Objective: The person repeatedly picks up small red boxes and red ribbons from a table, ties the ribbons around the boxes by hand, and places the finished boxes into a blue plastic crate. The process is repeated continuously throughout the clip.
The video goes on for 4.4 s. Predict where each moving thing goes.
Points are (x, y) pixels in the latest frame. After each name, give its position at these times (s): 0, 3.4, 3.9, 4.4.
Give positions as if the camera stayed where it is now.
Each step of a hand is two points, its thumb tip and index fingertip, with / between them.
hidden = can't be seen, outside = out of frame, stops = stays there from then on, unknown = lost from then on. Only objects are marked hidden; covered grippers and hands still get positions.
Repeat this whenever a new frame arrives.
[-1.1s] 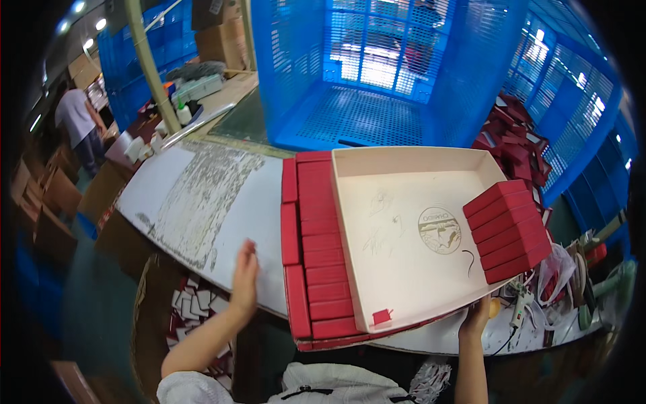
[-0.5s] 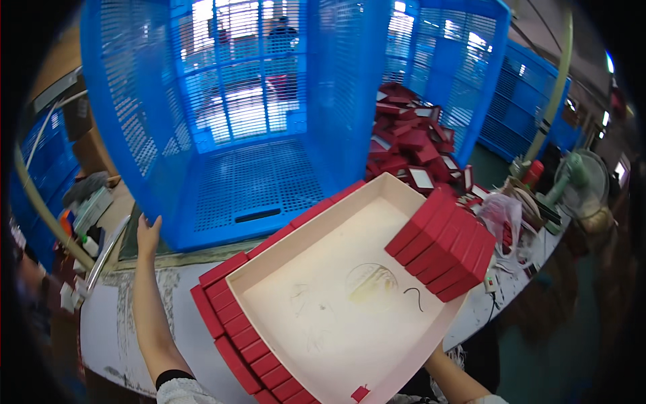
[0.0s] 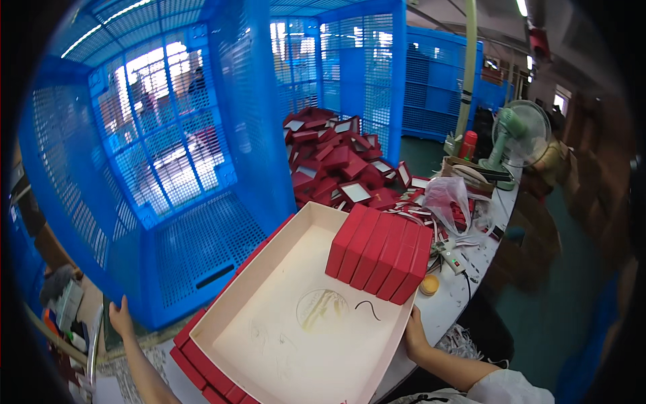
empty blue plastic crate: (161, 162) hidden outside hidden

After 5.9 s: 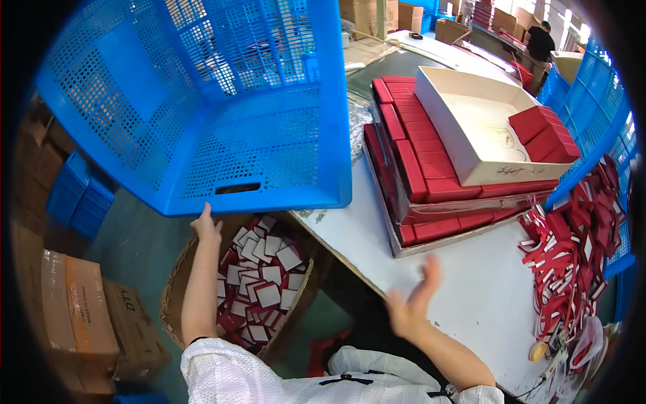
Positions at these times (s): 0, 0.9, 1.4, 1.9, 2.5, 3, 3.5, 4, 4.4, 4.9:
empty blue plastic crate: (222, 101) (212, 112) (252, 104) (232, 81) (263, 61) (281, 42) stops
red adhesive ribbon strip: hidden hidden hidden hidden hidden hidden (552, 196) (531, 187) (533, 194) (540, 295)
left hand: (205, 203)/(197, 211) (195, 204)/(196, 206) (191, 194)/(194, 197) (207, 175)/(206, 179) (275, 187)/(246, 178) (416, 238)/(382, 190) (348, 189)/(321, 165) (445, 308)/(460, 279) (465, 294)/(476, 268) (521, 296)/(519, 304)
right hand: (405, 278)/(440, 253) (308, 207)/(322, 202) (313, 203)/(322, 200) (303, 174)/(315, 171) (419, 318)/(428, 298) (547, 197)/(536, 195) (517, 224)/(512, 215) (528, 210)/(533, 202) (532, 215)/(534, 216) (509, 330)/(509, 329)

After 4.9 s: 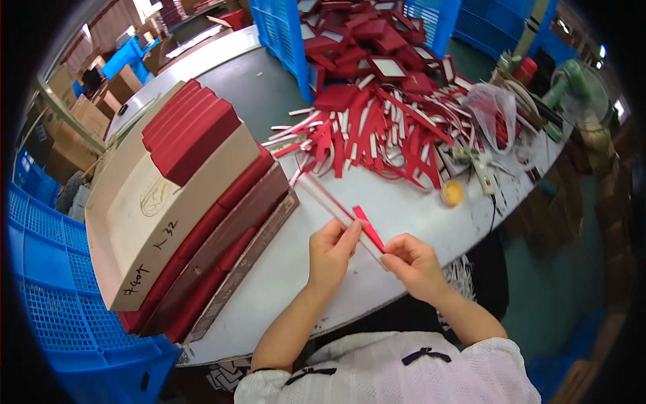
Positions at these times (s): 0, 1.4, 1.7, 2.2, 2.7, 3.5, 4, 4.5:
red adhesive ribbon strip: (358, 224) (499, 281) (503, 281) (493, 294) (503, 278) (575, 313) (583, 326) (541, 301)
left hand: (355, 227)/(364, 231) (464, 279)/(468, 284) (470, 282)/(469, 290) (462, 290)/(459, 297) (459, 279)/(461, 277) (538, 311)/(542, 306) (453, 175)/(446, 155) (293, 47)/(270, 46)
right hand: (383, 260)/(385, 257) (479, 289)/(485, 279) (485, 290)/(490, 287) (476, 296)/(481, 297) (513, 267)/(515, 267) (542, 282)/(550, 264) (600, 326)/(598, 325) (564, 294)/(558, 294)

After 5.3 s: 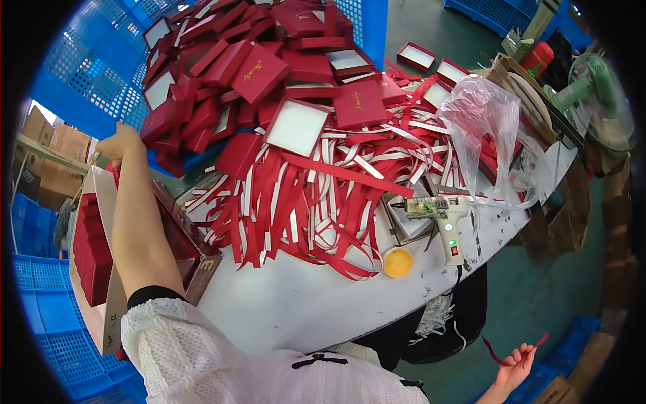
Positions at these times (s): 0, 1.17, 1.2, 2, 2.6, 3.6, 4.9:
red adhesive ribbon strip: (510, 359) (493, 329) (494, 332) (445, 359) (445, 365) (428, 351) (436, 359)
red jewelry box lid with gold lettering: hidden (421, 338) (424, 340) (436, 339) (436, 340) (416, 328) (394, 328)
left hand: (119, 119)/(107, 142) (354, 309)/(386, 314) (358, 313)/(390, 320) (412, 340)/(436, 320) (409, 346)/(434, 322) (366, 321)/(391, 313) (380, 340)/(386, 325)
right hand: (536, 348)/(530, 347) (469, 343)/(472, 337) (470, 345)/(477, 337) (448, 368)/(449, 373) (444, 372)/(449, 377) (461, 347)/(465, 334) (480, 358)/(483, 353)

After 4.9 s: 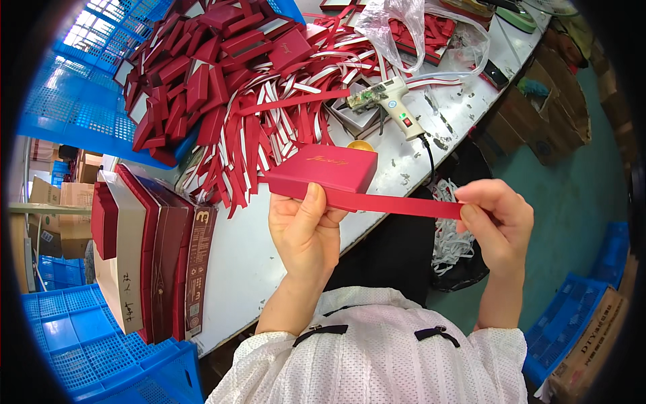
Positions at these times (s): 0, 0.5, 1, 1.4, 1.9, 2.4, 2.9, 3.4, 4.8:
red adhesive ribbon strip: (394, 205) (373, 203) (367, 203) (377, 194) (372, 196) (376, 200) (377, 191) (378, 196) (384, 209)
red jewelry box lid with gold lettering: (323, 174) (350, 188) (357, 181) (344, 163) (352, 177) (358, 183) (357, 168) (368, 179) (361, 206)
left hand: (311, 188)/(314, 173) (289, 200)/(301, 187) (297, 192)/(319, 169) (280, 172)/(307, 153) (287, 175)/(312, 161) (291, 181)/(320, 167) (317, 173)/(339, 152) (302, 175)/(332, 161) (334, 187)/(365, 174)
right hand: (467, 206)/(462, 194) (422, 180)/(412, 161) (416, 193)/(408, 180) (439, 192)/(430, 172) (432, 183)/(420, 164) (429, 179)/(419, 162) (421, 198)/(412, 179) (429, 177)/(425, 163) (390, 233)/(403, 181)

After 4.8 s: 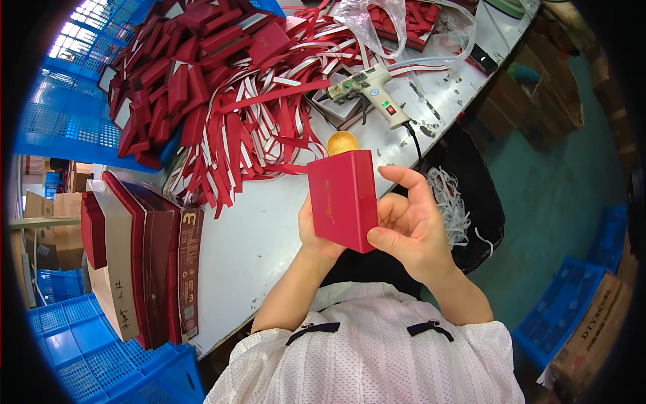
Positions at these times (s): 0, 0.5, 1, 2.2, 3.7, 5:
red adhesive ribbon strip: (365, 202) (325, 265) (83, 240) hidden hidden hidden
red jewelry box lid with gold lettering: (341, 200) (323, 263) (78, 228) hidden hidden hidden
red adhesive ribbon strip: hidden hidden hidden (271, 158) (347, 211) (366, 236)
left hand: (314, 182)/(345, 166) (323, 265)/(325, 260) (65, 249)/(67, 241) (280, 209)/(275, 194) (347, 209)/(356, 215) (366, 241)/(371, 248)
right hand: (371, 228)/(383, 172) (330, 255)/(326, 252) (327, 231)/(318, 224) (289, 164)/(289, 164) (366, 230)/(373, 213) (377, 245)/(383, 244)

